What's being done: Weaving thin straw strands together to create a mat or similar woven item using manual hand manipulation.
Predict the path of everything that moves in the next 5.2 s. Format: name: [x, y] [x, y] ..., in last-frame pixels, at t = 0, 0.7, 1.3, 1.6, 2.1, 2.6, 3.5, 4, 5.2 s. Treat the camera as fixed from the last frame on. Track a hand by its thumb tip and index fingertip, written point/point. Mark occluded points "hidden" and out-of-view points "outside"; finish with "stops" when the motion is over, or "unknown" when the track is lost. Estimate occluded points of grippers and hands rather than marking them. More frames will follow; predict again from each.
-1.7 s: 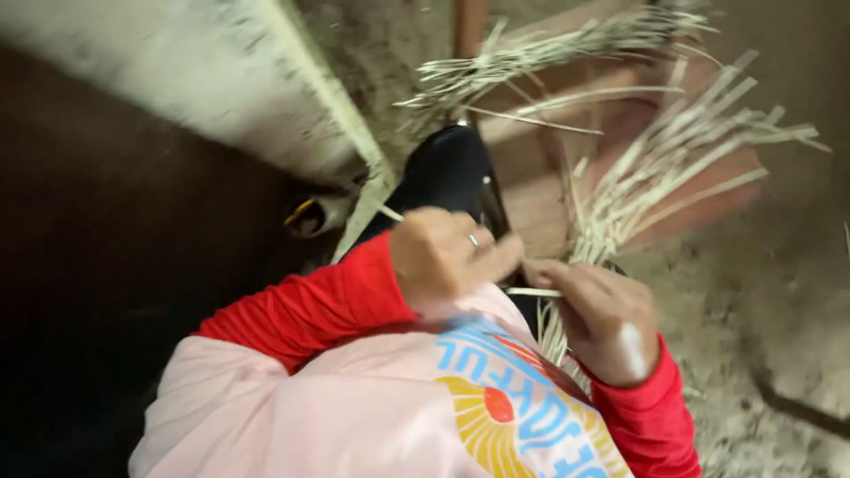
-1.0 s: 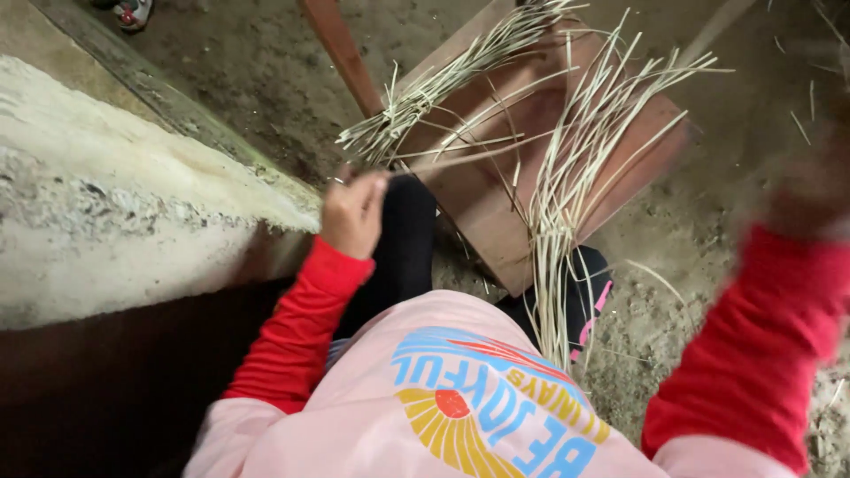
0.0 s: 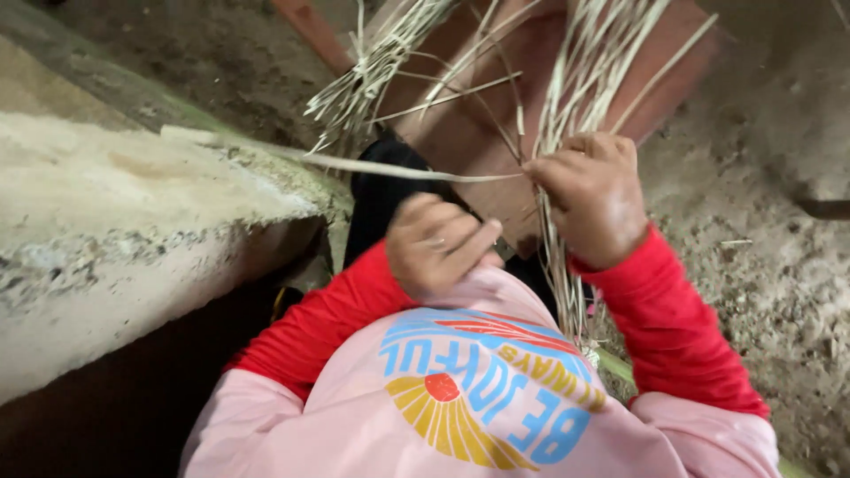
partly woven straw bundle: [555, 139] [555, 139] [555, 139] [555, 139] [555, 139] [555, 139] [555, 139] [555, 139] [565, 197]
single straw strand: [458, 178] [480, 202] [504, 194] [534, 195] [578, 246] [565, 223] [536, 201] [512, 223] [509, 265]
left hand: [499, 263]/[503, 228] [463, 87]/[475, 103] [427, 52]/[439, 53] [489, 119]/[509, 43] [540, 240]/[531, 242] [547, 219]/[541, 210] [503, 96]/[531, 90] [529, 133]/[523, 159] [529, 210]/[529, 183]
right hand: [545, 184]/[531, 177] [523, 302]/[522, 295] [583, 289]/[575, 276] [572, 273]/[573, 268] [656, 282]/[657, 279] [597, 226]/[590, 226] [619, 244]/[611, 252] [592, 239]/[586, 242] [559, 214]/[559, 215]

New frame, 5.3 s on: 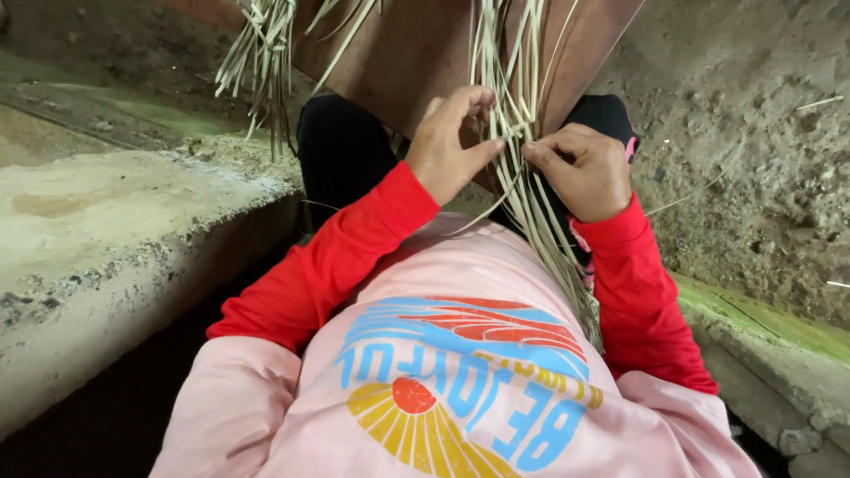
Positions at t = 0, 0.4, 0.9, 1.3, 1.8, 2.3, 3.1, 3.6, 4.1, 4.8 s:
partly woven straw bundle: [511, 129] [539, 119] [561, 126] [565, 118] [561, 111] [556, 114] [550, 115] [546, 117] [543, 109] [538, 115]
single straw strand: [481, 216] [494, 215] [498, 216] [505, 213] [502, 213] [503, 216] [502, 202] stops
left hand: [502, 146]/[494, 103] [528, 126]/[513, 53] [540, 124]/[531, 68] [537, 116]/[529, 56] [538, 121]/[491, 141] [535, 128]/[498, 141] [532, 133]/[499, 140] [531, 136]/[528, 138] [542, 128]/[488, 130] [524, 115]/[520, 121]
right hand: [527, 148]/[531, 153] [533, 146]/[534, 147] [541, 138]/[536, 142] [544, 135]/[542, 145] [543, 138]/[540, 139] [543, 135]/[540, 144] [540, 121]/[539, 118] [544, 136]/[533, 114] [539, 117]/[542, 112] [544, 133]/[538, 130]

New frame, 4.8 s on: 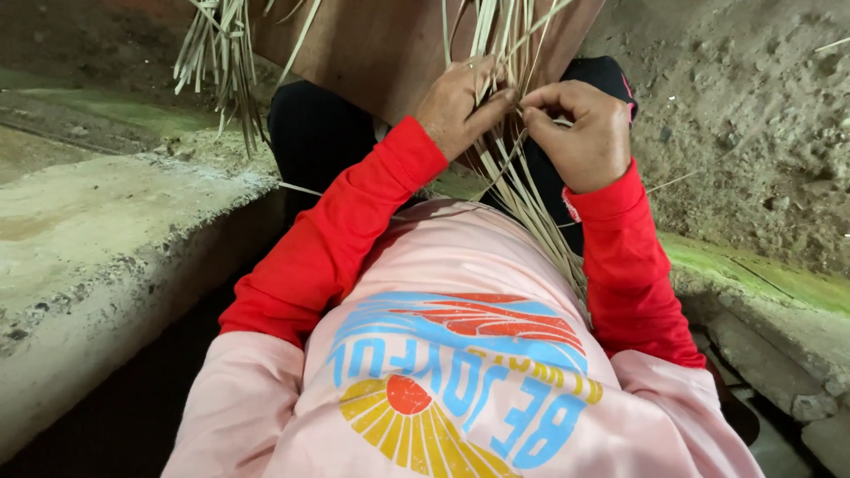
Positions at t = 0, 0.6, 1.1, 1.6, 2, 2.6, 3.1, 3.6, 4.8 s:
partly woven straw bundle: [509, 100] [505, 100] [503, 108] [499, 104] [492, 102] [493, 101] [496, 106] [488, 106] [482, 103]
single straw strand: [489, 186] [489, 185] [488, 186] [489, 185] [391, 212] stops
left hand: [509, 88]/[505, 95] [511, 89]/[507, 93] [512, 103]/[508, 108] [489, 95]/[501, 90] [494, 103]/[506, 99] [504, 92]/[499, 96] [498, 109]/[512, 103] [496, 105]/[496, 107] [491, 101]/[489, 99]
right hand: [532, 106]/[525, 104] [508, 127]/[502, 124] [535, 105]/[525, 102] [518, 92]/[521, 90] [497, 65]/[500, 66] [520, 117]/[515, 119] [508, 84]/[500, 94] [504, 75]/[511, 68] [498, 110]/[497, 105]

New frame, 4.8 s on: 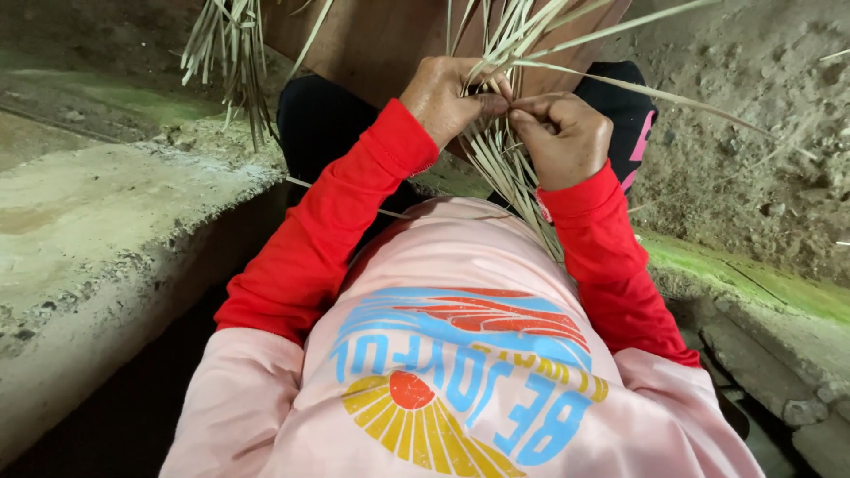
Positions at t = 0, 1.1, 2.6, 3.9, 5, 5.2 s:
partly woven straw bundle: [499, 106] [482, 103] [497, 127] [486, 101] [486, 106] [490, 99]
single straw strand: [396, 215] [389, 216] [515, 143] [486, 99] [481, 106] [506, 85]
left hand: [510, 105]/[508, 103] [489, 77]/[484, 75] [516, 145]/[517, 138] [467, 112]/[467, 111] [478, 113]/[463, 123] [466, 113]/[459, 117]
right hand: [515, 113]/[515, 109] [513, 117]/[521, 123] [516, 127]/[522, 106] [508, 83]/[517, 75] [493, 103]/[501, 92] [605, 34]/[604, 21]

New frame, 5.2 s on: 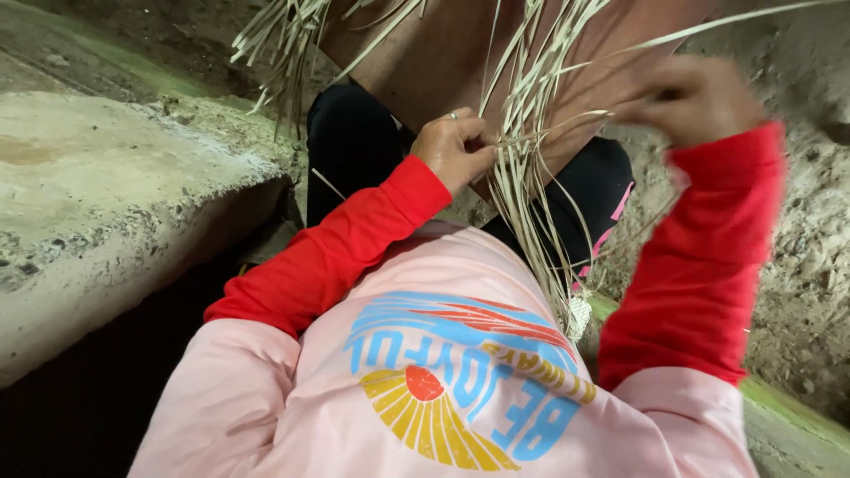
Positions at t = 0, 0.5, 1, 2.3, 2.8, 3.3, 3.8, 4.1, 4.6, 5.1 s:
partly woven straw bundle: [515, 143] [512, 148] [517, 148] [525, 163] [531, 167] [530, 176] [532, 177] stops
single straw strand: [531, 135] [511, 147] [517, 148] hidden hidden hidden hidden hidden hidden hidden
left hand: [493, 151]/[486, 153] [497, 154]/[490, 154] [516, 151]/[508, 151] [520, 168]/[521, 163] [528, 176]/[531, 163] [523, 181]/[520, 173] [527, 183]/[519, 178] [531, 182]/[527, 180] [539, 181]/[531, 177] [539, 176]/[531, 173]
right hand: [616, 115]/[617, 106] [520, 144]/[537, 113] [523, 146]/[550, 105] [530, 164]/[533, 157] [531, 168]/[539, 163] [533, 170]/[534, 168] [535, 175]/[537, 170] [533, 194]/[542, 193] [559, 199]/[557, 189] [545, 183]/[543, 200]

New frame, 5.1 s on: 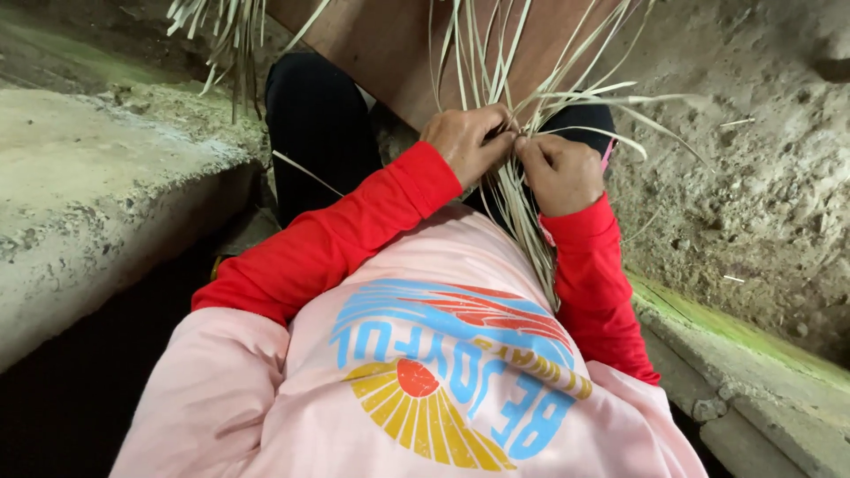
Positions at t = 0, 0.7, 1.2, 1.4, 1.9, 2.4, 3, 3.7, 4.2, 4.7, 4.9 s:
right hand: [523, 145]/[522, 163] [538, 154]/[554, 143] [527, 132]/[521, 114] [528, 136]/[524, 126] [519, 132]/[526, 135] [523, 139]/[529, 135] [537, 154]/[538, 153] [520, 146]/[525, 138] [514, 134]/[514, 137] [510, 134]/[525, 139] [510, 138]/[524, 142]

